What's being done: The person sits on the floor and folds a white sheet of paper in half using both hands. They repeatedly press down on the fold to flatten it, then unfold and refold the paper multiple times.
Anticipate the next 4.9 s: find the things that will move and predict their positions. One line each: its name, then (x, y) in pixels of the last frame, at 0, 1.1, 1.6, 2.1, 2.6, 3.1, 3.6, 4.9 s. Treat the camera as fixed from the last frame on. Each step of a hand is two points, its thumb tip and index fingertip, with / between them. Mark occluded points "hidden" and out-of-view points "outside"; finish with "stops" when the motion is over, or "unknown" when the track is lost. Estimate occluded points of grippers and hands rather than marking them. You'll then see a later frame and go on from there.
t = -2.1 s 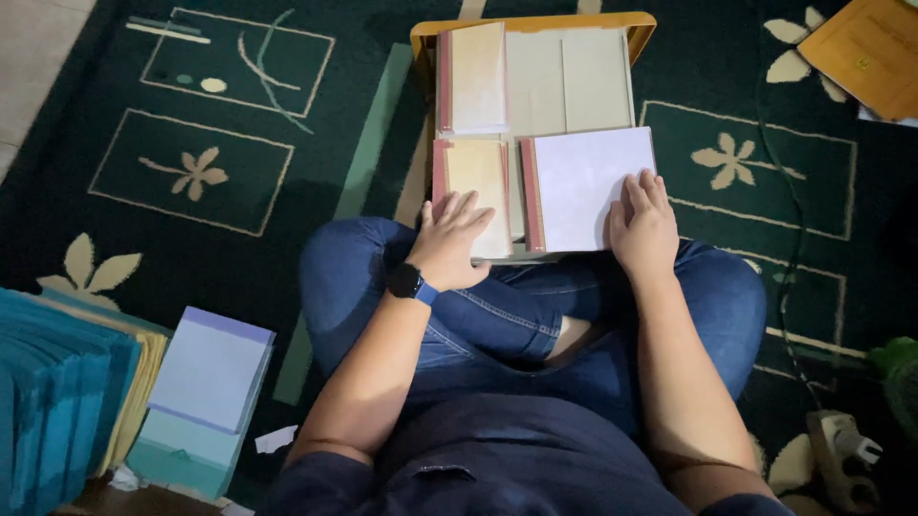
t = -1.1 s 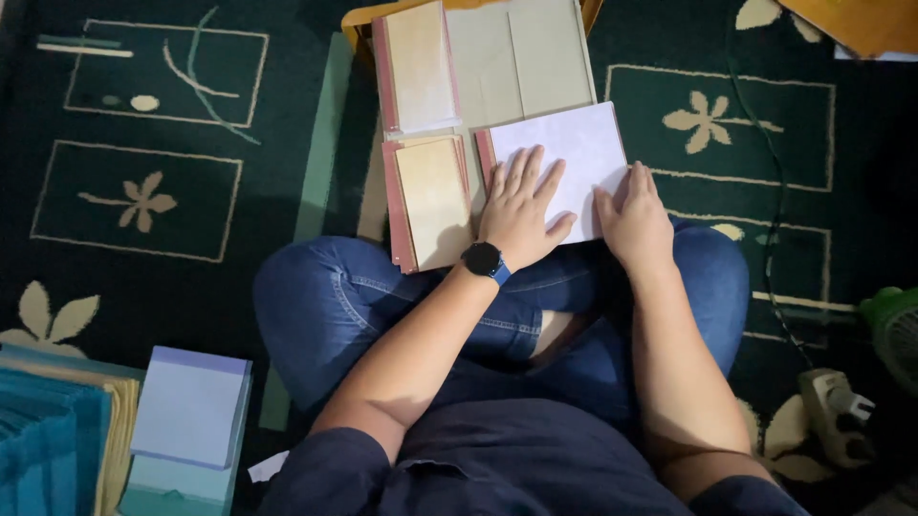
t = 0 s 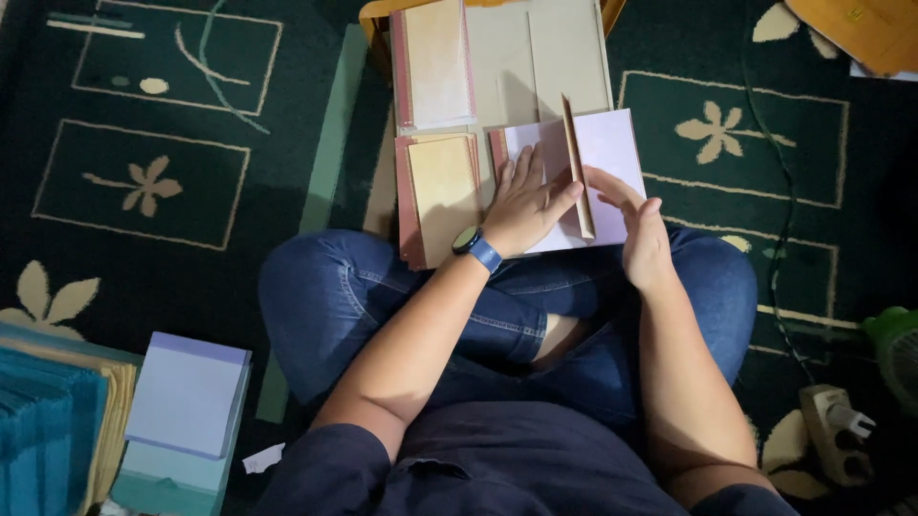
white and cream paper sheet with red edge: (565, 178) (541, 182) stops
left hand: (587, 184)/(573, 173) (552, 202)/(560, 159) (556, 202)/(544, 160) (549, 198)/(531, 156) (550, 198)/(532, 156) (548, 196)/(530, 153) (548, 196)/(531, 153) (545, 189)/(536, 150)
right hand: (663, 202)/(587, 172) (575, 211)/(571, 204) (567, 191)/(553, 152) (580, 195)/(558, 160) (578, 192)/(555, 153) (577, 192)/(555, 156) (574, 190)/(554, 149) (586, 183)/(608, 149)

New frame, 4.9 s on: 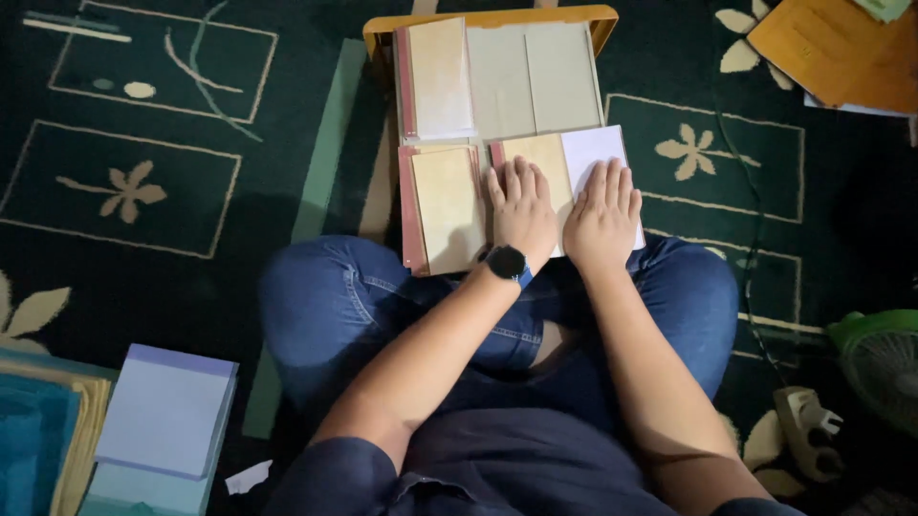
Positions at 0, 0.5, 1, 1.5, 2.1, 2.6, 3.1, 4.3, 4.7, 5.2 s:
white and cream paper sheet with red edge: (534, 195) (531, 196) (535, 203) (536, 219) (452, 209) stops
white and cream paper sheet with red edge: (591, 151) (591, 151) (591, 151) (591, 151) (591, 151) (591, 151) (565, 195) (573, 189) (553, 188) (524, 202)
left hand: (543, 202)/(535, 165) (569, 205)/(579, 168) (551, 249)/(577, 191) (544, 272)/(564, 233) (470, 266)/(492, 225) (563, 211)/(575, 175) (583, 234)/(574, 181) (580, 193)/(557, 188) (554, 199)/(557, 176) (555, 208)/(562, 162)
right hand: (581, 197)/(601, 166) (582, 201)/(601, 165) (594, 207)/(601, 175) (600, 198)/(598, 176) (579, 201)/(597, 175) (575, 205)/(596, 174) (607, 202)/(635, 181) (620, 195)/(583, 198) (589, 207)/(565, 190) (571, 210)/(562, 206)

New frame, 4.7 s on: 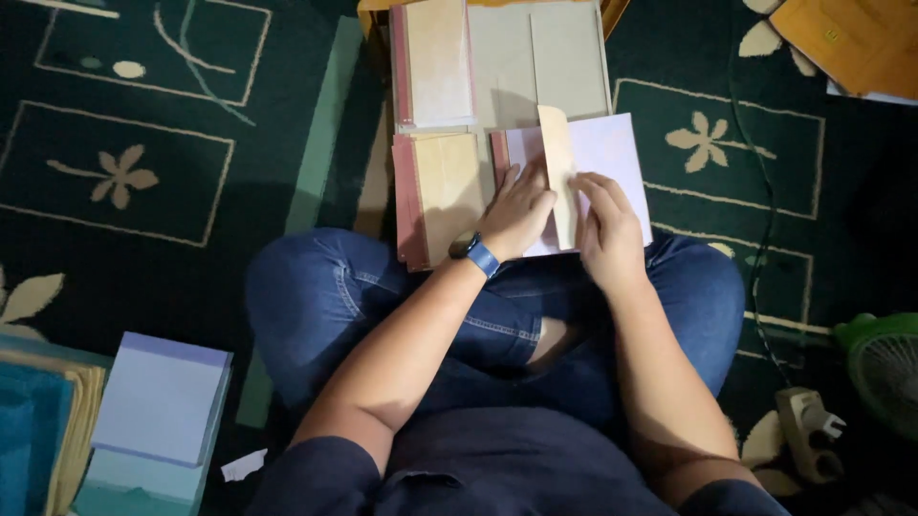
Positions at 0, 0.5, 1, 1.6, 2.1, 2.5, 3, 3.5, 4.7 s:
white and cream paper sheet with red edge: (555, 183) (511, 206) (489, 204) (501, 202) (506, 201) (510, 201) (513, 199) (530, 195) (535, 196)
left hand: (558, 191)/(562, 166) (558, 200)/(567, 152) (551, 204)/(548, 163) (547, 202)/(536, 161) (546, 200)/(537, 158) (547, 201)/(538, 159) (544, 203)/(536, 159) (564, 197)/(571, 160) (552, 214)/(539, 169)
right hand: (595, 202)/(569, 183) (575, 203)/(566, 198) (565, 193)/(550, 153) (563, 174)/(548, 132) (561, 167)/(548, 128) (560, 170)/(548, 131) (568, 177)/(572, 135) (576, 206)/(598, 169) (551, 164)/(560, 124)

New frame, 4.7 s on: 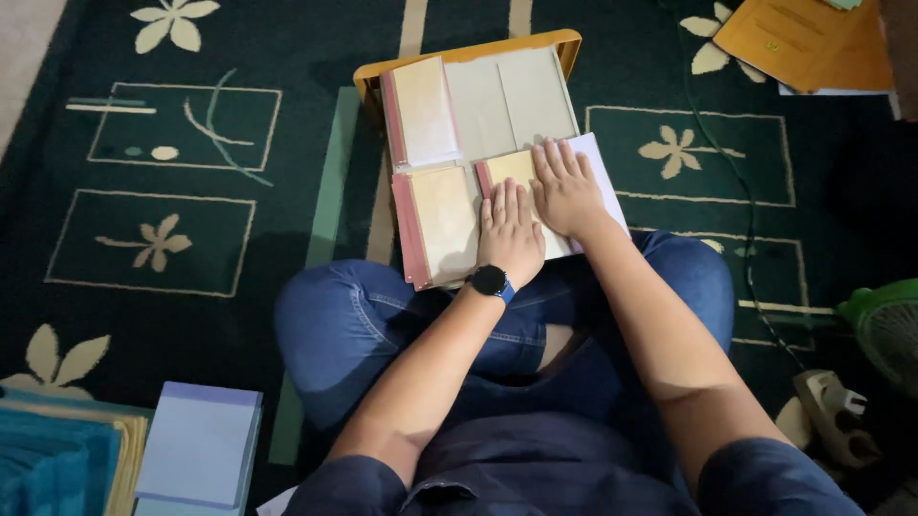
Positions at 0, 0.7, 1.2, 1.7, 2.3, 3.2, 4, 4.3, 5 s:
white and cream paper sheet with red edge: (518, 208) (516, 205) (515, 206) (518, 229) (443, 224) stops
white and cream paper sheet with red edge: (600, 178) (600, 178) (600, 178) (600, 178) (600, 178) (555, 191) (517, 203) stops
left hand: (538, 225)/(521, 187) (538, 225)/(521, 187) (562, 206)/(557, 170) (531, 272)/(547, 241) (500, 266)/(481, 229) (566, 226)/(556, 187) (541, 216)/(533, 178) (542, 213)/(532, 181) (530, 214)/(517, 178)
right hand: (531, 183)/(535, 149) (549, 212)/(555, 172) (567, 229)/(576, 189) (579, 216)/(580, 187) (568, 222)/(580, 187) (596, 217)/(618, 184) (558, 237)/(551, 223) (552, 213)/(534, 180) (544, 187)/(526, 154)

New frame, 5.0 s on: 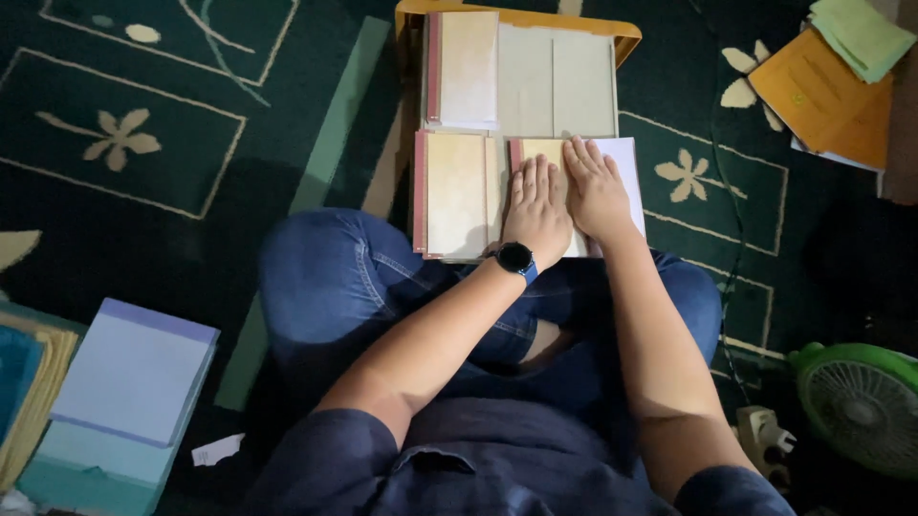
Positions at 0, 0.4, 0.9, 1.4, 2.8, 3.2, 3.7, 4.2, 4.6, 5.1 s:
white and cream paper sheet with red edge: (546, 196) (548, 195) (548, 195) (548, 194) (470, 194) stops
white and cream paper sheet with red edge: (622, 169) (622, 169) (622, 169) (622, 169) (622, 169) (622, 169) (605, 200) (611, 195) (606, 198) (604, 200)
left hand: (558, 207)/(553, 165) (560, 206)/(554, 165) (580, 199)/(594, 164) (579, 218)/(587, 181) (470, 240)/(488, 202) (573, 232)/(575, 193) (594, 240)/(595, 194) (593, 238)/(591, 195) (588, 234)/(579, 208) (607, 218)/(589, 203)
right hand: (575, 182)/(565, 144) (577, 183)/(573, 144) (590, 224)/(616, 195) (592, 225)/(616, 194) (605, 226)/(619, 195) (602, 225)/(621, 198) (602, 225)/(656, 206) (626, 218)/(636, 203) (610, 235)/(601, 207) (635, 228)/(602, 201)

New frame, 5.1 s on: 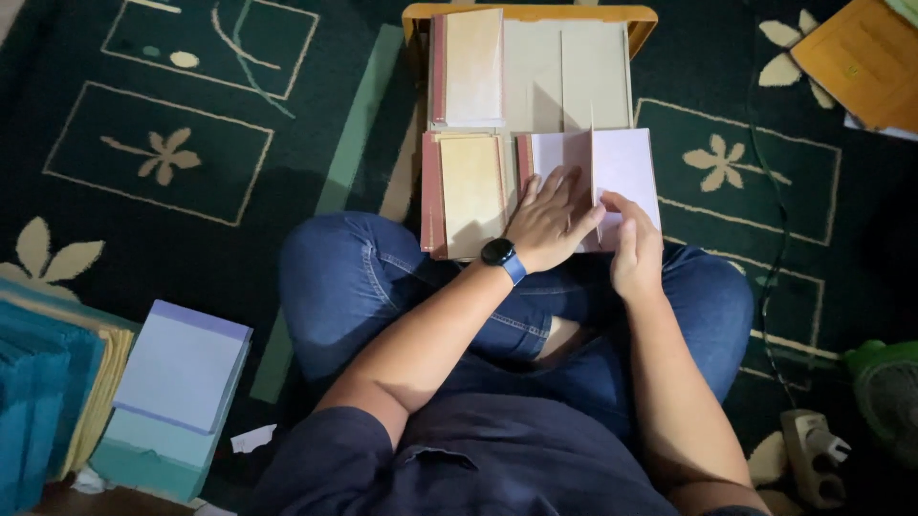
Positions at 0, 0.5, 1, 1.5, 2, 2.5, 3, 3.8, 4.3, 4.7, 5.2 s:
white and cream paper sheet with red edge: (587, 191) (610, 177) (612, 172) (582, 180) (535, 185) (514, 192) (520, 191) (552, 189) (579, 192) (580, 261) (483, 223)
left hand: (606, 210)/(593, 195) (606, 204)/(595, 196) (602, 200)/(589, 199) (562, 211)/(549, 139) (579, 215)/(574, 172) (576, 213)/(570, 170) (573, 209)/(568, 165) (575, 199)/(566, 161) (596, 194)/(599, 153) (605, 298)/(598, 217) (491, 222)/(510, 182)
right hand: (635, 219)/(605, 193) (618, 216)/(611, 191) (633, 229)/(684, 179) (592, 224)/(587, 220) (592, 212)/(579, 180) (585, 199)/(575, 158) (587, 185)/(575, 143) (591, 213)/(615, 180) (598, 215)/(617, 183) stops

